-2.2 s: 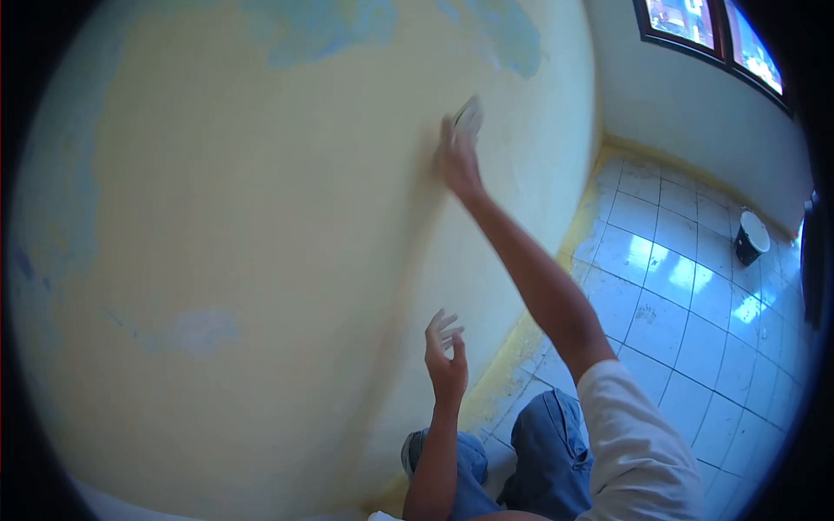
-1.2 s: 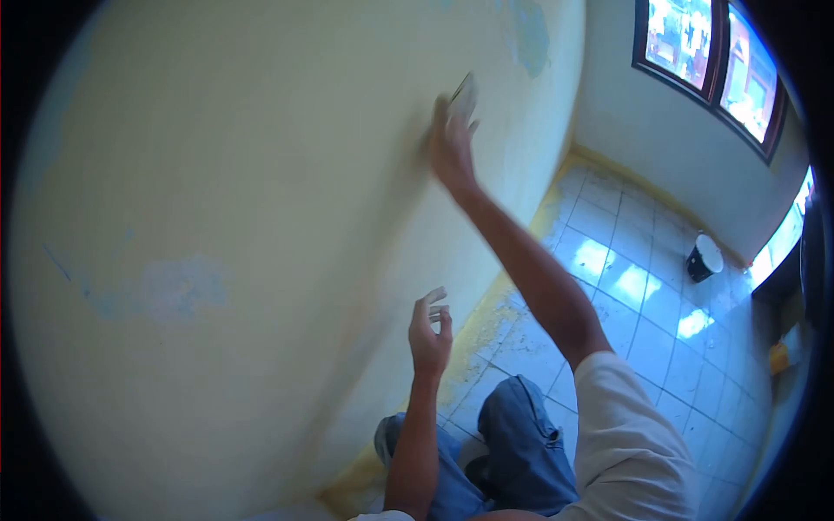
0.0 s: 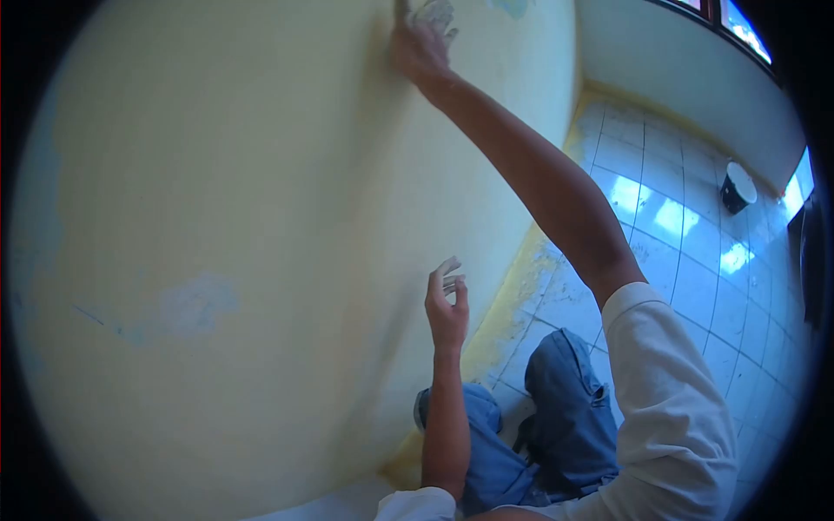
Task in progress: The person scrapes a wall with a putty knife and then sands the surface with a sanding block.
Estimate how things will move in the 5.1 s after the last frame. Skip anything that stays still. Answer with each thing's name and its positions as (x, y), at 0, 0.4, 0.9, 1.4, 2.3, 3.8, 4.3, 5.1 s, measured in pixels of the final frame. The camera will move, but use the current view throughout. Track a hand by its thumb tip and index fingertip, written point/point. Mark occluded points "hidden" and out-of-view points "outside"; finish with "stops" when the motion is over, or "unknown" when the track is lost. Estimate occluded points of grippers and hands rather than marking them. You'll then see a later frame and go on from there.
gray sandpaper pad: (434, 16) (395, 41) (385, 26) (407, 1) (422, 96) (455, 245) (496, 251) (521, 265)
left hand: (458, 280)/(454, 262) (458, 280)/(454, 262) (460, 282)/(457, 264) (461, 280)/(458, 263) (461, 282)/(456, 264) (446, 290)/(437, 275) (461, 285)/(454, 270) (469, 344)/(466, 327)
right hand: (374, 32)/(422, 9) (345, 47)/(399, 14) (339, 30)/(394, 14) outside (388, 129)/(425, 83) (456, 253)/(458, 248) (506, 246)/(503, 241) (529, 264)/(524, 250)

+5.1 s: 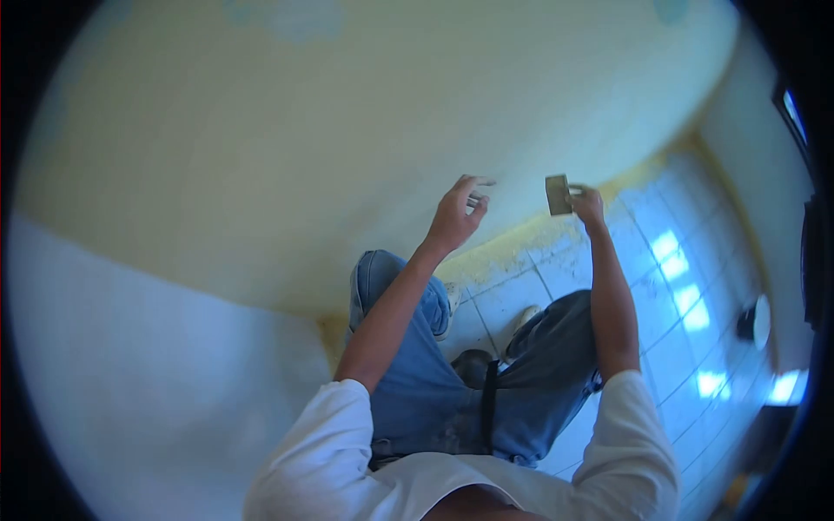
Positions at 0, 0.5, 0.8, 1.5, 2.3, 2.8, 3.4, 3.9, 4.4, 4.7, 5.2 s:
gray sandpaper pad: (558, 195) (441, 222) (420, 251) (417, 184) (400, 116) (361, 104) (361, 93) (402, 92) (434, 133) (434, 135) (444, 128)
left hand: (485, 198)/(491, 183) (404, 259)/(405, 245) (383, 258)/(391, 251) (386, 249)/(387, 242) (386, 248)/(387, 242) (383, 249)/(384, 243) (387, 247)/(388, 243) (394, 250)/(395, 245) (404, 251)/(404, 245) (400, 249)/(403, 237) (416, 263)/(417, 255)
right hand: (565, 198)/(567, 186) (453, 230)/(454, 219) (426, 257)/(428, 247) (423, 157)/(420, 164) (380, 132)/(414, 111) (337, 133)/(383, 99) (342, 126)/(373, 88) (379, 120)/(409, 85) (406, 147)/(436, 123) (409, 152)/(432, 126) (428, 146)/(455, 117)

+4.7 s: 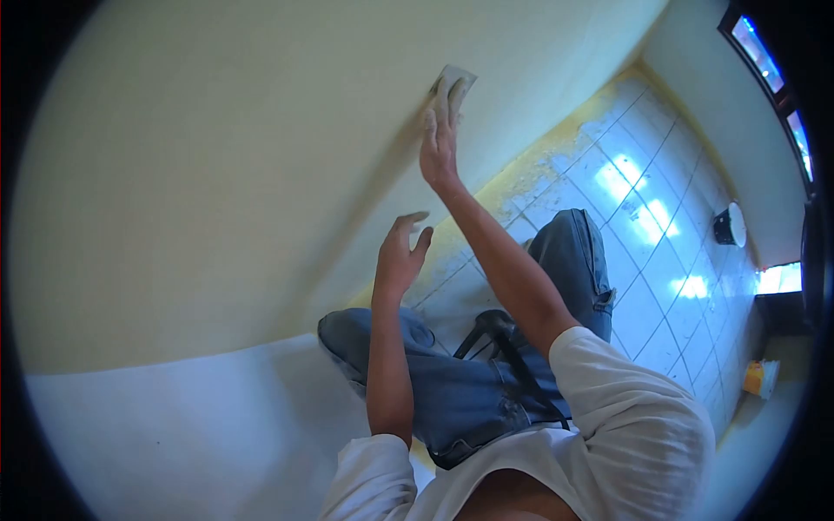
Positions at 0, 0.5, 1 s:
gray sandpaper pad: (453, 87) (458, 79) (446, 178)
left hand: (427, 227)/(423, 213) (433, 238)/(428, 230) (415, 229)/(410, 227)
right hand: (428, 109)/(445, 77) (442, 101)/(467, 66) (431, 182)/(449, 175)

